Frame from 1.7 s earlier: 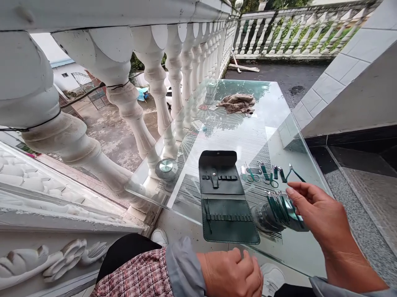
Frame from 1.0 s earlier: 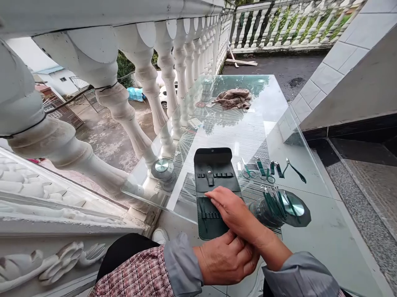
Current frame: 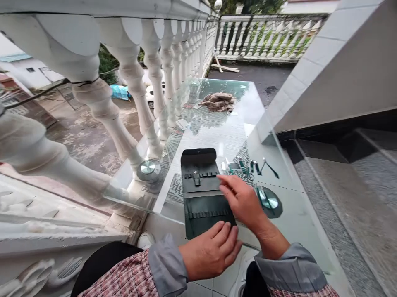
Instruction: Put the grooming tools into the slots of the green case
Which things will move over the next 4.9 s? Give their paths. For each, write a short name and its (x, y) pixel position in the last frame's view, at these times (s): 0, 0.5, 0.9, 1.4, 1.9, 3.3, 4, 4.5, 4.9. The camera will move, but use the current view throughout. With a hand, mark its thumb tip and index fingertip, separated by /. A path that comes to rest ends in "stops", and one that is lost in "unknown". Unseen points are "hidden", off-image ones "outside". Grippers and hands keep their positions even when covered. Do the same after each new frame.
green-handled manicure tool with flat steel tip: hidden hidden hidden (264, 195) (264, 189) (197, 203) (197, 200) (196, 206) (196, 213)
left hand: (233, 258)/(243, 245) (234, 257)/(246, 243) (234, 256)/(247, 243) (235, 257)/(247, 244) (235, 258)/(247, 244) (234, 266)/(238, 256) (234, 265)/(238, 256) (233, 263)/(236, 255) (231, 263)/(234, 256)
right hand: (226, 186)/(219, 179) (276, 195)/(275, 199) (266, 194)/(265, 198) (268, 195)/(267, 199) (271, 192)/(267, 194) (196, 195)/(199, 196) (196, 196)/(193, 186) (197, 198)/(193, 192) (201, 203)/(192, 201)

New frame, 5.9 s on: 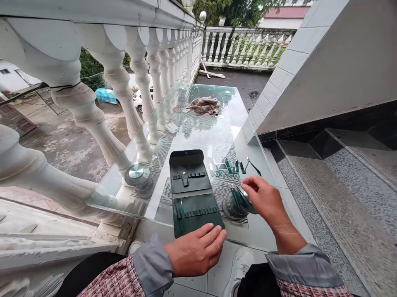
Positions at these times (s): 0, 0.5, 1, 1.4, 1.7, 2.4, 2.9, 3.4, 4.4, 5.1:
green-handled manicure tool with chisel tip: hidden hidden (237, 194) (227, 193) (214, 194) (186, 198) (186, 204) (184, 207) (185, 211) (186, 213)
left hand: (217, 257)/(224, 246) (219, 256)/(224, 245) (220, 257)/(224, 245) (220, 259)/(224, 246) (220, 261)/(224, 246) (218, 262)/(221, 251) (216, 259)/(220, 251) (215, 259)/(218, 253) (216, 260)/(219, 255) (217, 260)/(221, 252)
right hand: (241, 185)/(242, 187) (237, 194)/(239, 197) (240, 193)/(242, 200) (226, 194)/(226, 191) (210, 192)/(215, 199) (186, 196)/(189, 202) (187, 198)/(188, 206) (186, 203)/(188, 212) (189, 195)/(183, 199) (190, 196)/(185, 200)

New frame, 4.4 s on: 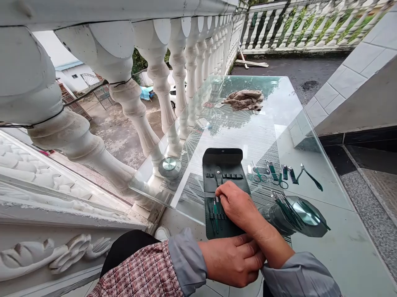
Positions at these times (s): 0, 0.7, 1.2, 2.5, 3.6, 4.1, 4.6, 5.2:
green-handled manicure tool with slanted blade: hidden hidden hidden hidden (293, 206) (292, 205) (284, 201) (251, 211)
left hand: (256, 272)/(257, 267) (256, 272)/(260, 264) (256, 273)/(260, 264) (261, 272)/(266, 258) stops
right hand: (223, 194)/(216, 197) (225, 196)/(218, 199) (226, 197)/(219, 200) (285, 202)/(287, 206) (298, 206)/(297, 209) (294, 210)/(294, 216) (290, 207)/(286, 206) (253, 212)/(254, 217)

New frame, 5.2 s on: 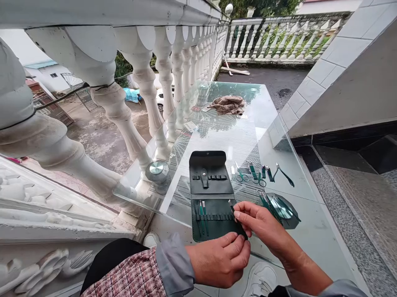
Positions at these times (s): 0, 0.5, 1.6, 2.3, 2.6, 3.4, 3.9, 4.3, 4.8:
green-handled manicure tool with slanted blade: (233, 210) (226, 200) (214, 205) (214, 213) stops
right hand: (234, 212)/(236, 216) (225, 201)/(225, 198) (213, 201)/(214, 198) (221, 205)/(222, 211) (218, 203)/(214, 203) (217, 203)/(211, 204) (219, 219)/(218, 211) (239, 200)/(239, 194) (284, 200)/(281, 200)

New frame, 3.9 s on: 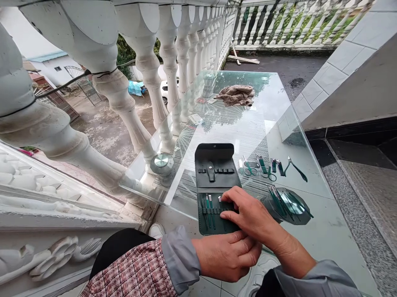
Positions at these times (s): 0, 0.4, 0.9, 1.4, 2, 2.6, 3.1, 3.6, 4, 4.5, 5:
slim green-handled manicure pick: hidden hidden hidden hidden hidden (308, 202) (296, 199) (300, 198) (303, 197) (245, 195) (226, 193)
right hand: (226, 212)/(225, 205) (248, 194)/(248, 188) (297, 195)/(292, 195) (316, 199)/(308, 193) (293, 204)/(294, 209) (312, 199)/(307, 201) (302, 198)/(300, 202) (303, 199)/(300, 204) (304, 200)/(299, 195) (241, 193)/(244, 195) (228, 194)/(227, 196)

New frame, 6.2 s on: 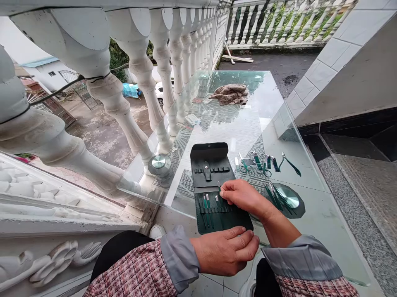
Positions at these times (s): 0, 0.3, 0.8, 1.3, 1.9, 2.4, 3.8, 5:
slim green-handled manicure pick: (220, 195) (220, 200) (221, 204) (223, 210) stops
left hand: (247, 263)/(254, 249) (246, 262)/(254, 249) (245, 259)/(252, 254) (243, 261)/(251, 255) (248, 267)/(260, 256) (249, 264)/(261, 252) stops
right hand: (223, 196)/(226, 201) (225, 201)/(228, 207) (244, 222)/(226, 217) (245, 229)/(227, 223) (257, 217)/(236, 206) (266, 203)/(258, 201) (282, 199)/(282, 206) (282, 199)/(278, 202)

